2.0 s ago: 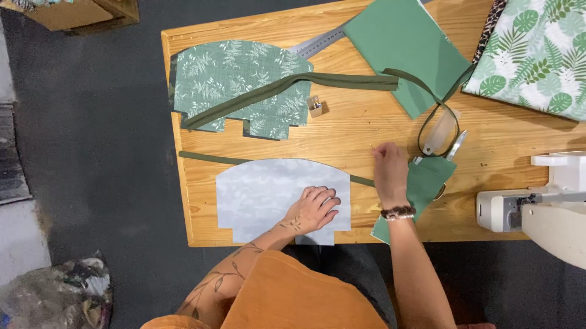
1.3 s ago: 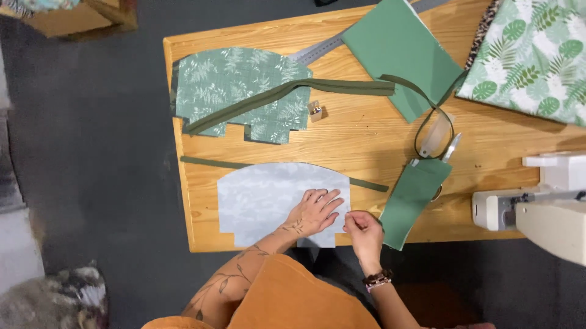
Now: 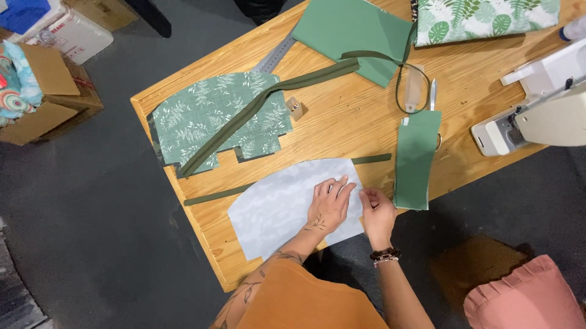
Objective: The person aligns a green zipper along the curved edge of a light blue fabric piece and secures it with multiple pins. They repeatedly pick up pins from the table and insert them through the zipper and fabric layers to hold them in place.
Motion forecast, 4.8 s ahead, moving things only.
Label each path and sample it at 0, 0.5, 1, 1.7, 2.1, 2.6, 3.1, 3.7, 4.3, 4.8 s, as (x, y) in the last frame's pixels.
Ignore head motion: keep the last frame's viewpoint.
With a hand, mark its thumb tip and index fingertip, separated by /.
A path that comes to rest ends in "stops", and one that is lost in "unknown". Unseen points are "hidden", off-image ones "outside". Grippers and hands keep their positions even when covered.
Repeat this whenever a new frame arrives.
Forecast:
sewing pin: hidden hidden hidden hidden (370, 128) hidden hidden hidden (238, 239) (238, 239)
left hand: (348, 195)/(354, 185) (343, 193)/(353, 186) (352, 197)/(355, 186) (354, 203)/(347, 181) (354, 203)/(342, 183) (357, 204)/(344, 185) (251, 242)/(250, 228) (246, 240)/(244, 232) (234, 230)/(240, 230) (235, 234)/(234, 232)
right hand: (363, 193)/(364, 193) (360, 188)/(361, 187) (371, 194)/(380, 195) (358, 114)/(363, 113) (370, 119)/(369, 118) (364, 178)/(362, 180) (367, 177)/(364, 177) (376, 167)/(375, 167) (241, 246)/(239, 244) (242, 249)/(243, 246)

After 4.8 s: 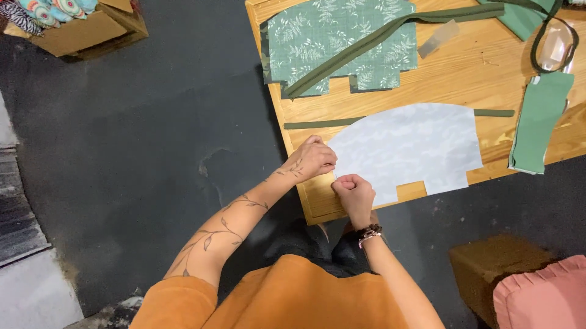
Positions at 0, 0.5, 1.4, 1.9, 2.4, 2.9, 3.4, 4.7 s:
narrow green zipper half: (342, 122) (342, 122) (342, 122) (342, 122) (342, 122) (342, 122) (347, 121) (400, 100)
left hand: (335, 169)/(333, 166) (332, 168)/(332, 166) (331, 172)/(330, 170) (332, 175)/(332, 170) (369, 165)/(376, 157) (405, 165)/(400, 135) (319, 134)/(320, 110) (488, 130)/(491, 110)
right hand: (338, 185)/(338, 183) (336, 183)/(337, 182) (336, 173)/(339, 175) (335, 173)/(350, 180) (389, 179)/(394, 182) (453, 136)/(451, 129) (505, 117)/(503, 114) (505, 115)/(503, 103)

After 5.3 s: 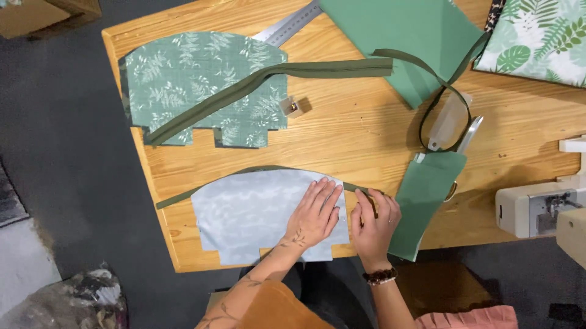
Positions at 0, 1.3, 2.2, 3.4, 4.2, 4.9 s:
right hand: (359, 202)/(357, 190) (328, 160)/(327, 156) (351, 190)/(351, 188) (350, 189)/(350, 187) (350, 189)/(351, 188) (358, 179)/(358, 181)

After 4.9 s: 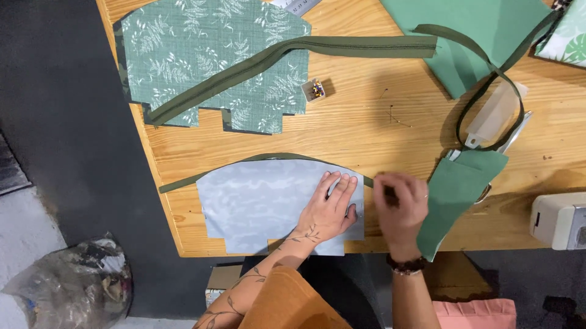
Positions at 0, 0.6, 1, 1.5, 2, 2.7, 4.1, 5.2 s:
sewing pin: (405, 124) (378, 156) (363, 175) (363, 176) (362, 178) (363, 179) (363, 180) (355, 174)
left hand: (353, 205)/(356, 179) (353, 204)/(355, 177) (352, 204)/(355, 178) (353, 204)/(355, 178) (353, 202)/(353, 183) (352, 208)/(356, 181) (340, 174)/(342, 173) (335, 186)/(343, 174)
right hand: (379, 177)/(380, 180) (415, 130)/(419, 135) (364, 184)/(367, 180) (367, 185)/(368, 183) (366, 183)/(367, 182) (364, 183)/(367, 182) (365, 183)/(371, 183) (358, 176)/(361, 179)

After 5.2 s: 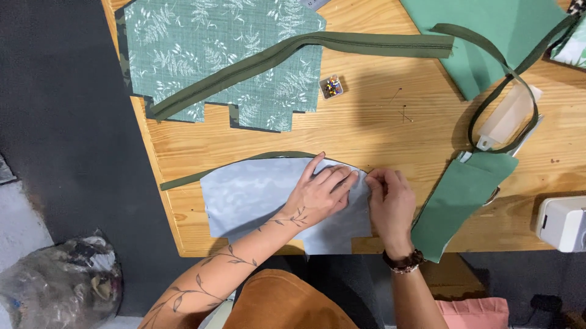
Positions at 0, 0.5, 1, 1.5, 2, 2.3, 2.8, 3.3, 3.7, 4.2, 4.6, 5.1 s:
narrow green zipper half: (283, 154) (285, 155) (285, 154) (288, 153) (291, 154) (295, 155) (298, 155) (298, 157) (297, 157) stops
left hand: (346, 186)/(355, 175) (346, 189)/(357, 175) (347, 192)/(361, 175) (348, 194)/(367, 177) (351, 198)/(368, 179) (364, 199)/(367, 168) (358, 196)/(358, 194) (357, 185)/(362, 179) (352, 214)/(357, 191) (350, 215)/(356, 191) (346, 214)/(353, 191) (341, 217)/(348, 206)
right hand: (368, 176)/(370, 179) (365, 175)/(385, 182) (377, 183)/(389, 188) (385, 187)/(392, 185) (376, 190)/(385, 186) (373, 203)/(386, 205) (373, 221)/(372, 227) (395, 192)/(397, 191) (374, 191)/(378, 191) (381, 189)/(380, 189) (410, 182)/(408, 180) (353, 232)/(353, 224)

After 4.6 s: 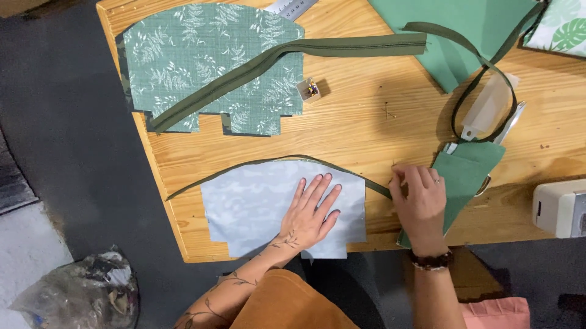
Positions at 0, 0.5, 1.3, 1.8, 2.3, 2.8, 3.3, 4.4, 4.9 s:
left hand: (338, 210)/(342, 187) (331, 213)/(337, 202) (349, 171)/(349, 172) (359, 218)/(363, 196) (356, 220)/(362, 189) stops
right hand: (399, 176)/(396, 174) (345, 229)/(345, 220) (382, 196)/(370, 182) (382, 195)/(370, 181) (381, 194)/(369, 182) (380, 195)/(370, 182) (380, 194)/(370, 183) (364, 189)/(365, 184) (362, 187)/(366, 185)

